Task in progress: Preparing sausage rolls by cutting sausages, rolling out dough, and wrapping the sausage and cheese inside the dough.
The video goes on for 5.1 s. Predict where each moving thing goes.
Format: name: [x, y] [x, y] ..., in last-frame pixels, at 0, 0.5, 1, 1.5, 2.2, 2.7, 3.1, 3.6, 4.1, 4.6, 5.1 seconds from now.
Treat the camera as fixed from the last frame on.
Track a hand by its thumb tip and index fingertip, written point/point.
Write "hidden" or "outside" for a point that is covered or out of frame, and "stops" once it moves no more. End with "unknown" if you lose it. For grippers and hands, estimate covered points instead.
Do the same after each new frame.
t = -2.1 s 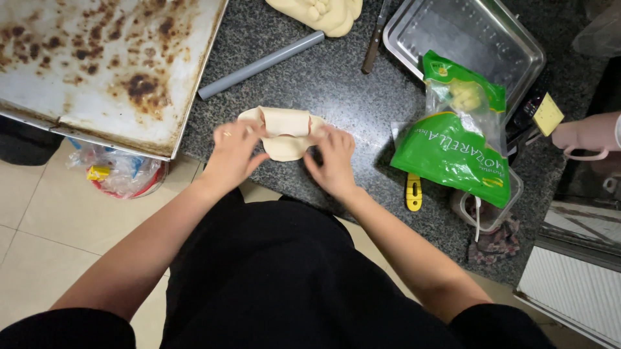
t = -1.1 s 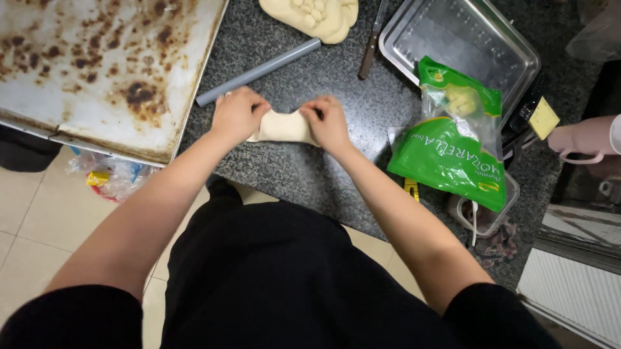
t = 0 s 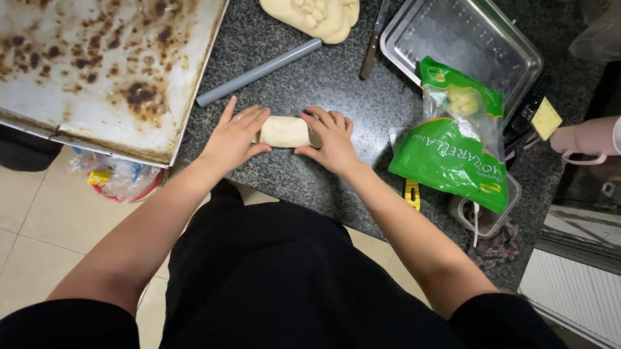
filled dough roll: [284, 132] [280, 131] [265, 134] [258, 136] [263, 138] [272, 141] [275, 138] [277, 136] [282, 134] stops
left hand: [271, 151]/[269, 110] [271, 153]/[264, 104] [255, 163]/[248, 153] [253, 157]/[251, 157] [260, 163]/[253, 152] [237, 150]/[234, 145] [242, 138]/[237, 141] [246, 151]/[242, 150] [278, 161]/[274, 146] [288, 156]/[295, 126] [300, 146]/[299, 107]
right hand: [292, 155]/[301, 115] [283, 151]/[290, 116] [260, 161]/[258, 114] [256, 161]/[253, 116] [251, 162]/[251, 122] [235, 121]/[243, 117] [234, 125]/[238, 120] [238, 126]/[242, 117] [278, 123]/[278, 121] [327, 126]/[318, 126] [306, 149]/[314, 147]

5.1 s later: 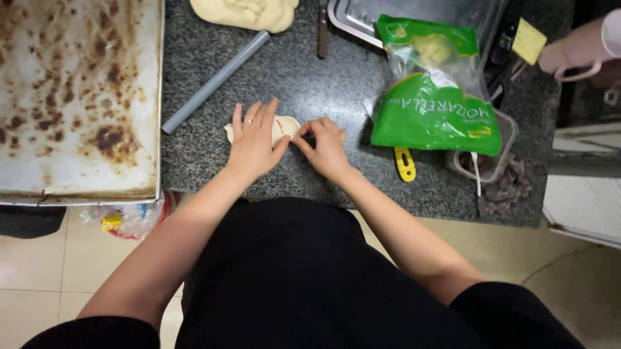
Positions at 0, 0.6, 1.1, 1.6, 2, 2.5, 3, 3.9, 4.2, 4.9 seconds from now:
filled dough roll: [267, 130] [269, 128] [268, 125] [272, 137] [276, 135] [272, 130] [259, 127] [262, 122] [271, 140] [265, 29]
left hand: [287, 140]/[275, 100] [282, 144]/[276, 99] [279, 135]/[277, 95] [289, 120]/[295, 114] [290, 119]/[296, 117] [298, 105]/[300, 106] [258, 128]/[262, 122] [269, 130]/[257, 101] [269, 155]/[261, 129] outside
right hand: [294, 141]/[302, 136] [286, 133]/[300, 132] [287, 131]/[302, 128] [294, 129]/[306, 128] [288, 130]/[306, 123] [304, 127]/[309, 133] [275, 142]/[274, 136] [271, 121]/[282, 110] [270, 159]/[276, 133] [272, 18]/outside

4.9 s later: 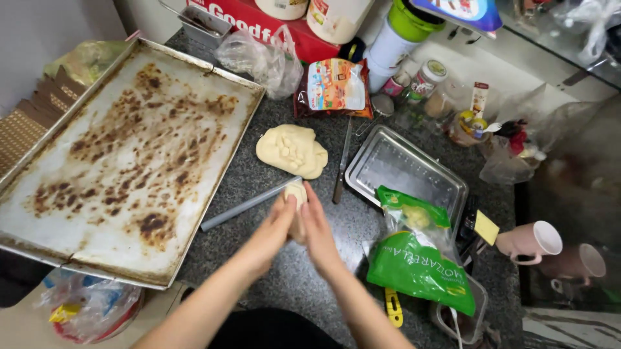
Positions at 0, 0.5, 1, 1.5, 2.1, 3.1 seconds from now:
filled dough roll: [296, 207] [308, 231] [295, 248] [297, 253] [276, 260] [275, 258]
left hand: [300, 185]/[294, 191] [271, 207]/[292, 211] [302, 234]/[300, 233] [307, 244]/[301, 241] [273, 245]/[286, 246] [270, 243]/[284, 246]
right hand: [302, 202]/[302, 181] [345, 220]/[308, 216] [324, 228]/[311, 219] [314, 231]/[302, 233] outside outside/[407, 338]

